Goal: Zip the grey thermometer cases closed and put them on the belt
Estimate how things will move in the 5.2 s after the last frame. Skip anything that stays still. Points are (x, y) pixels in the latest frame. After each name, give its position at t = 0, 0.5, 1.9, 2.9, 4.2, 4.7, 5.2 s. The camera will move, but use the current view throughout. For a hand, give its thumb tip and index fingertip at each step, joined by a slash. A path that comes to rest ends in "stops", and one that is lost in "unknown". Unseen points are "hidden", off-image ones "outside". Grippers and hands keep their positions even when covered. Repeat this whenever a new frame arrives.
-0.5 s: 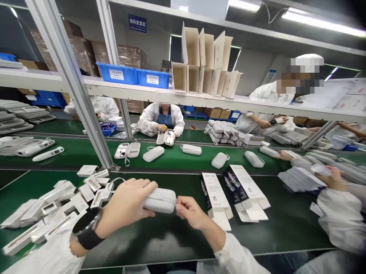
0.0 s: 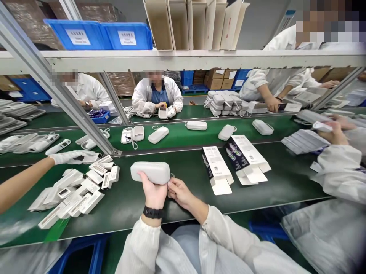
grey zippered thermometer case: (150, 172) (165, 170) (232, 127) stops
grey zippered thermometer case: (133, 135) (133, 135) (158, 131) (172, 170) (161, 166) (164, 166) (155, 159)
left hand: (138, 171)/(153, 164) (158, 173)/(172, 169) unknown
right hand: (168, 183)/(171, 190) (172, 180)/(175, 172) (161, 130)/(163, 130) (173, 167)/(180, 162) (176, 176)/(181, 183) (176, 178)/(182, 183) (174, 178)/(177, 183)

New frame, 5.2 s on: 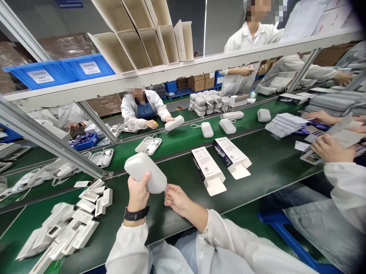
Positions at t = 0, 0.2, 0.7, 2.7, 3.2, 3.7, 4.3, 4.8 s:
grey zippered thermometer case: (146, 173) (145, 177) (162, 176) (198, 134) stops
grey zippered thermometer case: (102, 158) (102, 158) (102, 158) (150, 142) (177, 152) (196, 156) (196, 172) (196, 201)
left hand: (147, 170)/(144, 166) (135, 173)/(148, 168) (157, 176)/(164, 173) (155, 161)/(153, 153) (176, 158)/(174, 156) (186, 158)/(182, 155) (188, 184)/(183, 178) (188, 230)/(196, 218)
right hand: (163, 189)/(168, 193) (162, 188)/(166, 191) (164, 167)/(169, 166) (157, 143)/(156, 147) (196, 165)/(193, 158) (193, 173)/(192, 176) (208, 185)/(207, 189) (206, 191)/(207, 199)

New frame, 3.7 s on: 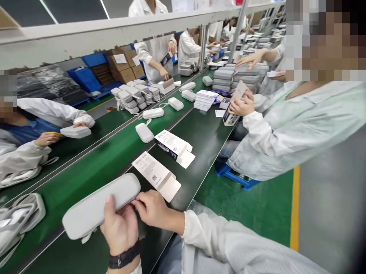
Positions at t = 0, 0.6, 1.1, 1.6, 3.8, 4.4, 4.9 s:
grey zippered thermometer case: (103, 204) (103, 230) outside (11, 269) (64, 173) stops
grey zippered thermometer case: hidden (23, 209) (23, 209) (23, 209) (80, 180) (85, 227) (100, 228)
left hand: (111, 196)/(106, 191) (130, 224)/(126, 214) outside/(150, 267) (111, 215)/(114, 202) (87, 191)/(76, 179) (72, 241)/(97, 212) (90, 248)/(107, 216)
right hand: (133, 203)/(135, 206) (155, 208)/(158, 210) (149, 225)/(156, 231) (149, 202)/(146, 201) (129, 209)/(135, 209) (113, 212)/(124, 204) (126, 211)/(130, 216)

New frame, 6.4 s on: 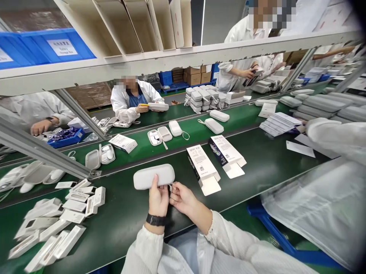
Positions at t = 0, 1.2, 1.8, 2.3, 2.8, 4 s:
grey zippered thermometer case: (154, 177) (152, 134) (171, 129) (191, 124) stops
grey zippered thermometer case: (160, 136) (165, 127) (148, 148) (162, 172) (155, 177) (147, 169)
left hand: (156, 177)/(154, 173) (160, 144)/(158, 140) (151, 155)/(166, 151) (175, 181)/(167, 167) (162, 184)/(163, 170) (139, 166)/(148, 161)
right hand: (173, 183)/(178, 189) (176, 125)/(177, 127) (181, 147)/(179, 146) (184, 175)/(185, 175) (174, 171)/(176, 173) (168, 181)/(172, 184)

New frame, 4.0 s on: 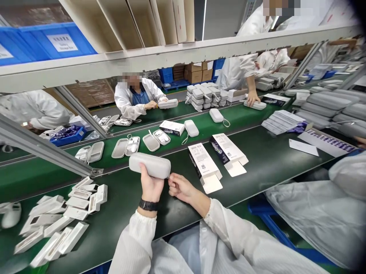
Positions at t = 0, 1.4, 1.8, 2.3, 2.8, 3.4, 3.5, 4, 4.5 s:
grey zippered thermometer case: (150, 165) (155, 133) (203, 113) stops
grey zippered thermometer case: (156, 140) (141, 140) (152, 137) (151, 141) (138, 157) (137, 166) (136, 166) (149, 174) (163, 191)
left hand: (142, 162)/(150, 158) (139, 147)/(139, 148) (145, 139)/(147, 139) (150, 137)/(152, 138) (137, 158)/(137, 152) (134, 165)/(138, 160) (133, 165)/(136, 161) (157, 182)/(152, 169) (163, 196)/(158, 184)
right hand: (170, 177)/(174, 180) (165, 139)/(169, 137) (157, 133)/(157, 136) (161, 139)/(156, 138) (151, 170)/(151, 170) (150, 177)/(151, 185) (151, 178)/(152, 185) (170, 174)/(174, 178) (171, 178)/(177, 183)

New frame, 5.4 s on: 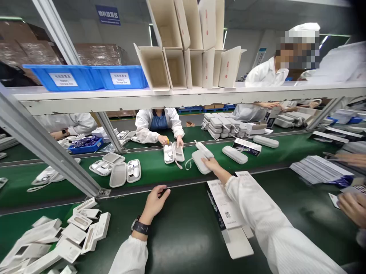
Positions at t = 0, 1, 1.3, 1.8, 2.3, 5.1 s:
grey zippered thermometer case: (202, 161) (218, 160) stops
grey zippered thermometer case: (126, 173) (147, 165) (152, 174) (174, 200) (183, 220) (198, 161)
grey zippered thermometer case: (107, 164) (107, 164) (107, 164) (107, 164) (107, 164) (134, 161)
left hand: (168, 191)/(165, 187) (152, 161)/(151, 163) (148, 168)/(153, 164) (160, 190)/(164, 183) (164, 200)/(165, 191) (132, 162)/(125, 163)

